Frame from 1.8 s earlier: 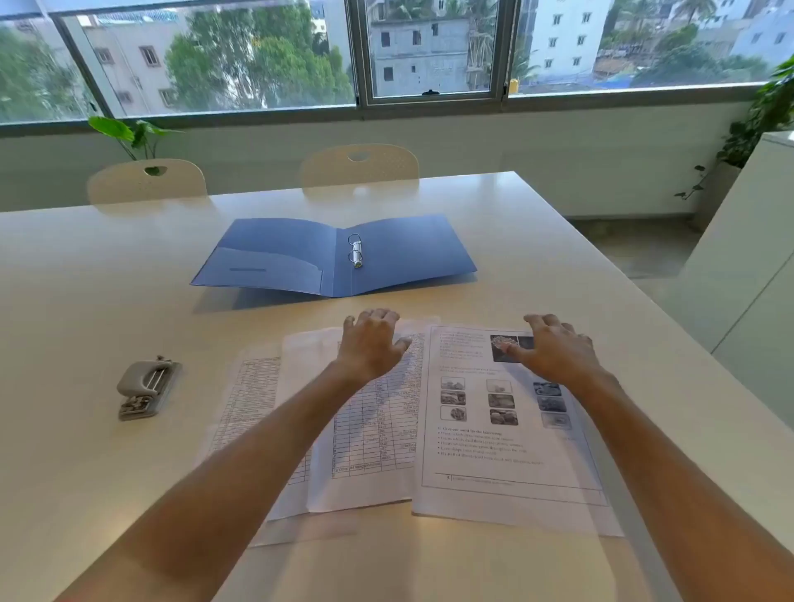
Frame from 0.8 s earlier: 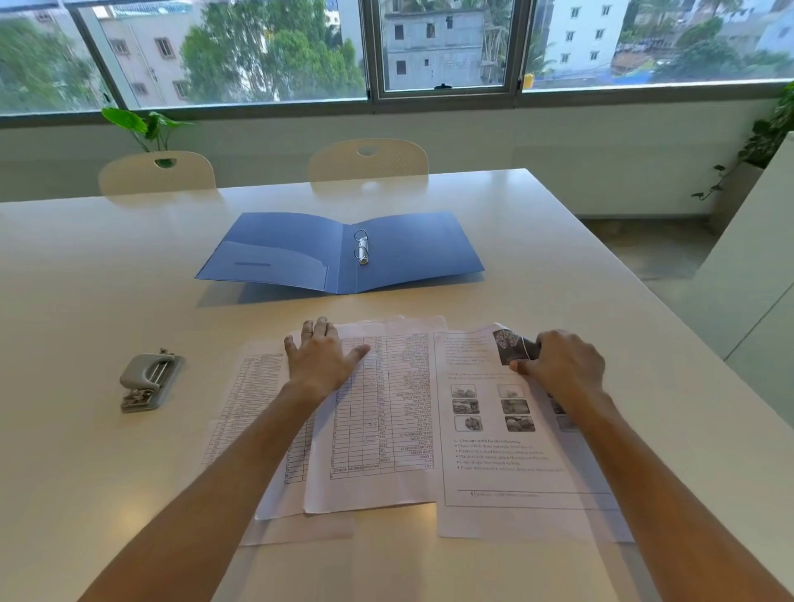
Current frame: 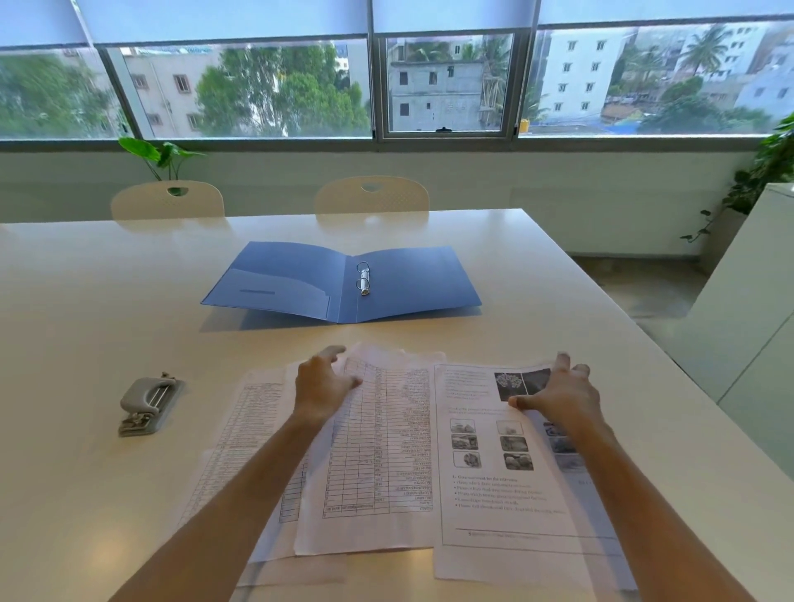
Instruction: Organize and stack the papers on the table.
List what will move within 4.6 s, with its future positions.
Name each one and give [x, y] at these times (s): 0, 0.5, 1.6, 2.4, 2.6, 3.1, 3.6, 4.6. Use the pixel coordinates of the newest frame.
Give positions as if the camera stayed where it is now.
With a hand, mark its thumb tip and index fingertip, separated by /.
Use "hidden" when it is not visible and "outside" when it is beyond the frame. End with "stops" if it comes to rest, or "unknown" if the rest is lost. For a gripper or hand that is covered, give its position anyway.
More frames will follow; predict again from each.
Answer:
paper stack with illustrated top page: [527, 469] [519, 468] [429, 402] [426, 413] [423, 409] [408, 279] [400, 303] [412, 352]
left hand: [364, 379]/[342, 345] [358, 377]/[362, 374] [373, 343]/[377, 334] [316, 374]/[298, 352] [333, 351]/[324, 348] [332, 289]/[343, 277] [350, 313]/[354, 305] [315, 353]/[309, 336]
right hand: [509, 401]/[563, 356] [526, 385]/[524, 376] [472, 349]/[470, 337] [460, 372]/[459, 367] [458, 367]/[456, 364] [464, 273]/[467, 256] [436, 307]/[435, 296] [442, 350]/[437, 345]

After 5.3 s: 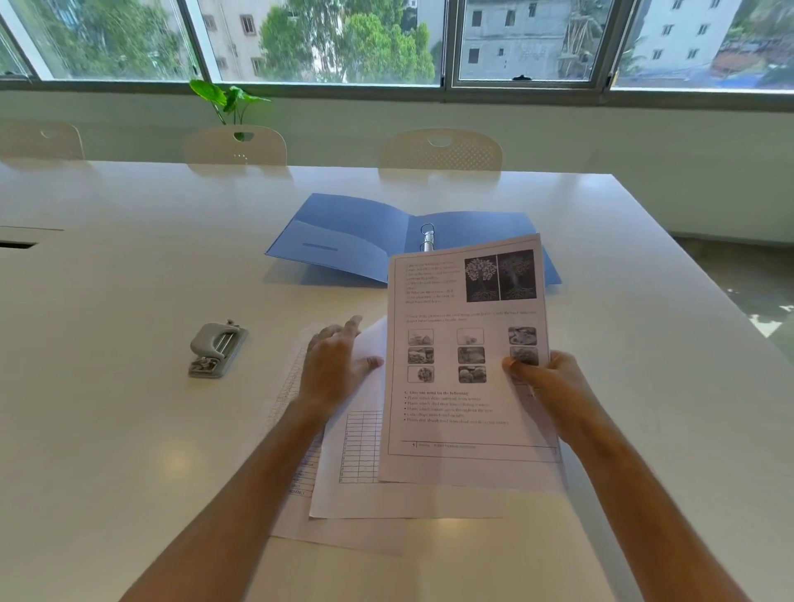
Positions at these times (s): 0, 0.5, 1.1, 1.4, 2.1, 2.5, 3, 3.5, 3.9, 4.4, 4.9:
paper stack with illustrated top page: [469, 364] [457, 371] [455, 342] [477, 274] [472, 301] [475, 300] [430, 252] [465, 309] [474, 317] [487, 295] [479, 299]
sheet with small printed table: [360, 441] [351, 432] [443, 498] hidden hidden hidden hidden hidden hidden hidden hidden
left hand: [379, 356]/[355, 314] [374, 327]/[352, 296] [396, 317]/[399, 315] [405, 258]/[409, 251] [423, 306]/[427, 289] [424, 314]/[428, 299] [406, 295]/[402, 279] [329, 285]/[350, 282] [393, 325]/[392, 319] [395, 285]/[400, 281] [391, 291]/[399, 275]
right hand: [504, 362]/[498, 356] [493, 368]/[488, 358] [500, 347]/[510, 312] [518, 314]/[522, 280] [499, 344]/[504, 311] [497, 350]/[503, 323] [525, 340]/[521, 329] [567, 318]/[566, 319] [552, 328]/[558, 316] [602, 262]/[636, 219] [527, 260]/[528, 260]

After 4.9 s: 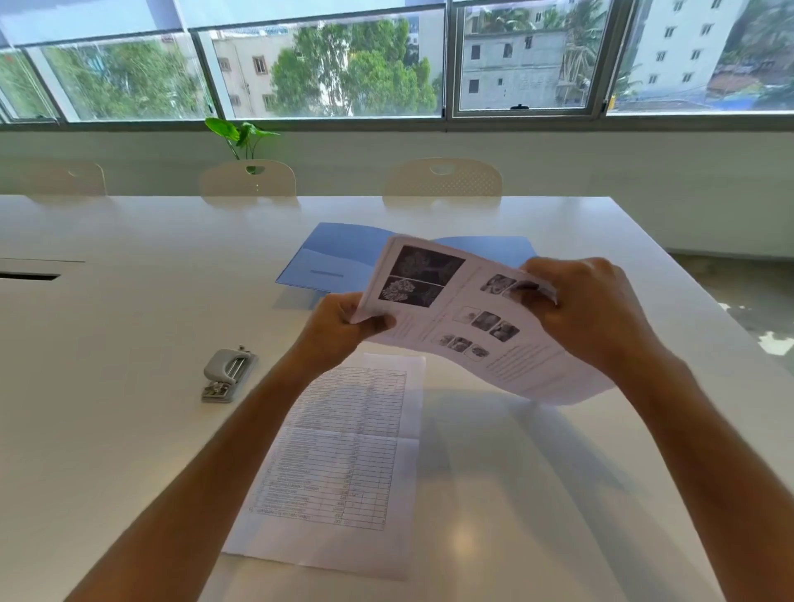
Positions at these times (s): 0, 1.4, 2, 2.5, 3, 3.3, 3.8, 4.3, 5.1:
paper stack with illustrated top page: [478, 323] [424, 385] [420, 358] [406, 317] [406, 319] [407, 303] [393, 281] [408, 335] [416, 321]
sheet with long printed table: [337, 453] [310, 435] hidden hidden hidden hidden hidden hidden hidden
left hand: [394, 316]/[402, 301] [337, 333]/[341, 321] [354, 335]/[362, 323] [343, 307]/[352, 292] [361, 332]/[365, 314] [363, 320]/[364, 308] [378, 328]/[371, 307] [293, 308]/[310, 307] [346, 331]/[347, 317]
right hand: [522, 285]/[523, 286] [473, 376]/[463, 373] [474, 357]/[477, 328] [460, 324]/[464, 298] [448, 348]/[440, 326] [450, 350]/[445, 332] [459, 356]/[456, 339] [498, 344]/[483, 339] [495, 351]/[489, 342]

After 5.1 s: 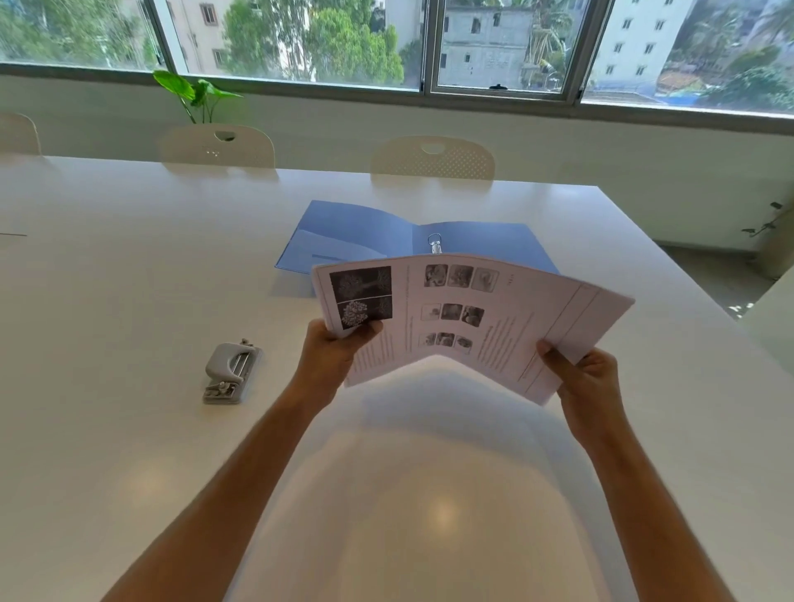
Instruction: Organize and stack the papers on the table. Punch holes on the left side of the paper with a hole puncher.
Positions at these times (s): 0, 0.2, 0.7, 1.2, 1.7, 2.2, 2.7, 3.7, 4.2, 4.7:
paper stack with illustrated top page: [457, 317] [452, 326] [461, 308] [479, 269] [466, 279] [454, 310] [441, 338] [451, 360] [453, 368] [454, 386]
gray hole punch: [231, 371] [231, 371] [231, 371] [231, 371] [231, 371] [231, 371] [231, 371] [334, 341] [349, 349] [357, 368]
left hand: [379, 326]/[381, 312] [382, 343]/[383, 324] [382, 297]/[385, 297] [382, 262]/[375, 244] [393, 288]/[410, 281] [306, 309]/[289, 306] [235, 358]/[215, 368] [322, 337]/[332, 336] [344, 344]/[350, 342] [358, 361]/[359, 364]
right hand: [540, 349]/[534, 339] [525, 364]/[521, 351] [521, 298]/[545, 234] [533, 261]/[531, 251] [524, 288]/[525, 265] [500, 298]/[499, 288] [479, 325]/[475, 315] [488, 345]/[485, 336] [489, 349]/[487, 341] [486, 367]/[486, 359]

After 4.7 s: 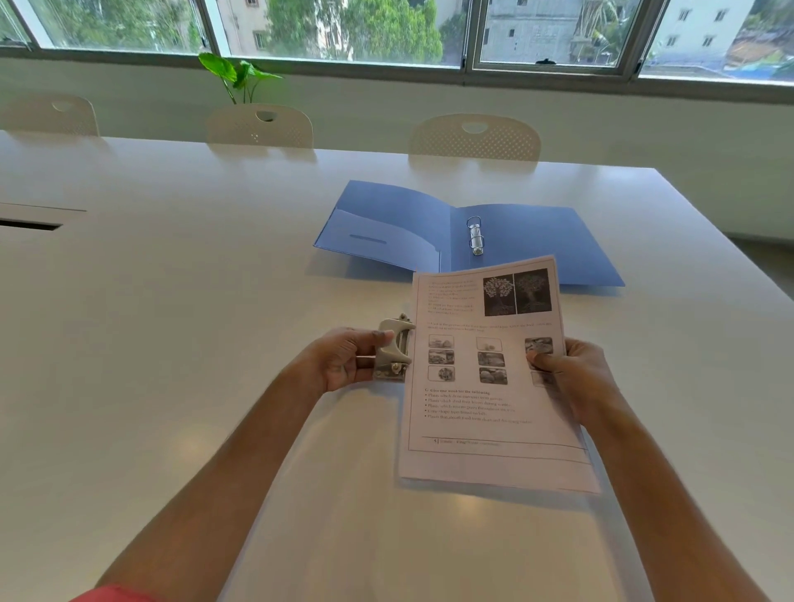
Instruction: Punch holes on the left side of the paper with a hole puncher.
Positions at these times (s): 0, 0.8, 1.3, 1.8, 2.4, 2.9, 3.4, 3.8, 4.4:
right hand: [526, 355]/[527, 347] [524, 361]/[524, 352] [533, 342]/[530, 336] [524, 341]/[519, 330] [517, 353]/[517, 346] [514, 354]/[514, 346] [514, 356]/[514, 349] stops

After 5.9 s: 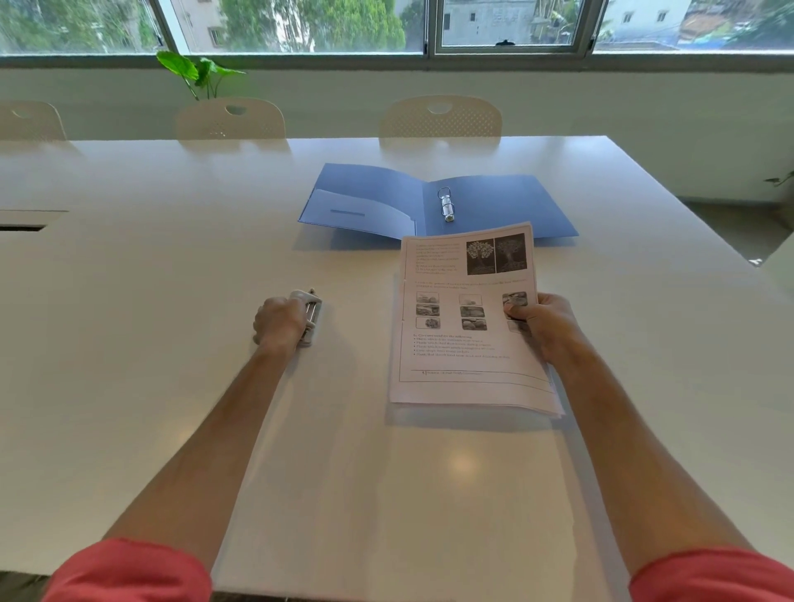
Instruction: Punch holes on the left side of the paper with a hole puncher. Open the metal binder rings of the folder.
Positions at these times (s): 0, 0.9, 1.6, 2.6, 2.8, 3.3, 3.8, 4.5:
paper stack with illustrated top page: [471, 320] [501, 328] [587, 347] [675, 375] [675, 373] [653, 381] stops
left hand: [309, 296]/[310, 314] [310, 312]/[298, 313] [521, 316]/[515, 309] [616, 325]/[601, 331] [614, 319]/[596, 333] [464, 229]/[454, 249] [329, 192]/[330, 197] [324, 214]/[309, 216]
right hand: [504, 310]/[504, 303] [544, 315]/[544, 308] [640, 327]/[632, 321] [741, 345]/[746, 347] [738, 346]/[759, 354] [617, 276]/[636, 273] [556, 222]/[578, 219] [547, 214]/[564, 220]

